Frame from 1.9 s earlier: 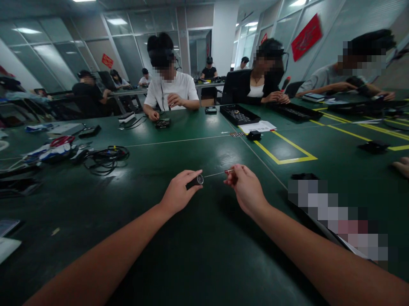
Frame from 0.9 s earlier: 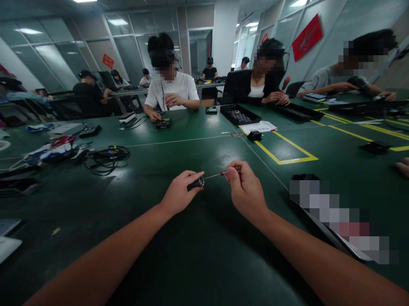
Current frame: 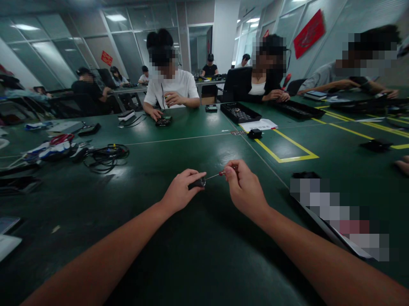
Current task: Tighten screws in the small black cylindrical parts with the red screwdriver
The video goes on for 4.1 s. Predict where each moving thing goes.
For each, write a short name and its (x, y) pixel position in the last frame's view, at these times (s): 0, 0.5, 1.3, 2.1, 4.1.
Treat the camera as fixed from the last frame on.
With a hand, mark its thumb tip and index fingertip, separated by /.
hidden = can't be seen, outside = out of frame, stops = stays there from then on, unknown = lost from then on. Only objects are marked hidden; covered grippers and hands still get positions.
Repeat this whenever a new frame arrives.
left hand: (201, 187)/(207, 173) (200, 186)/(205, 173) (201, 187)/(205, 172) (209, 190)/(206, 188) unknown

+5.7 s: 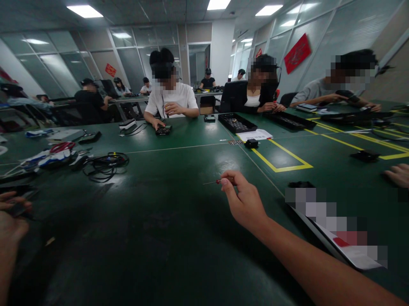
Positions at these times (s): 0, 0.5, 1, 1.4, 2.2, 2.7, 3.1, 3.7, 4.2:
small black cylindrical part with silver rim: hidden hidden (48, 193) (147, 176) (197, 186) (198, 184) (199, 186) stops
small red screwdriver: (219, 181) (218, 181) (220, 183) (226, 175) (219, 180) (217, 181) (219, 184) stops

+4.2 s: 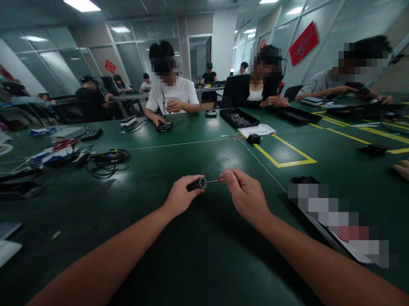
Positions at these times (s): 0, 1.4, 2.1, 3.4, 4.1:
right hand: (225, 173)/(218, 177) (231, 166)/(228, 169) (230, 167)/(223, 174) (229, 169)/(227, 175) (228, 167)/(226, 172)

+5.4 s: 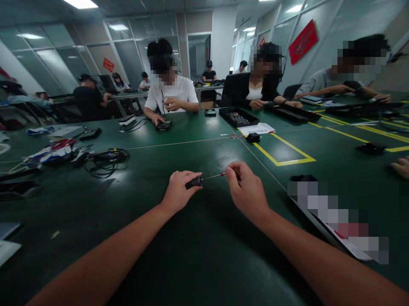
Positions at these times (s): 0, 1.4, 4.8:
left hand: (200, 186)/(202, 174) (208, 188)/(209, 184) unknown

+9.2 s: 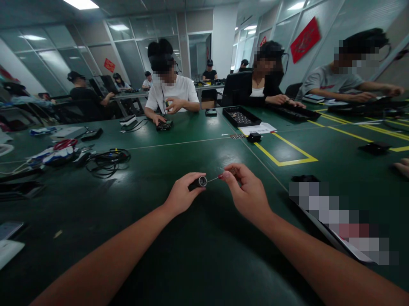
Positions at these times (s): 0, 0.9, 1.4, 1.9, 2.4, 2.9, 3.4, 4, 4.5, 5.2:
right hand: (224, 172)/(223, 170) (225, 172)/(223, 171) (225, 170)/(224, 171) (225, 172)/(219, 176) (228, 170)/(221, 174) (228, 169)/(222, 176) (230, 168)/(223, 176) (226, 172)/(221, 171) (227, 171)/(223, 170) (233, 164)/(232, 170)

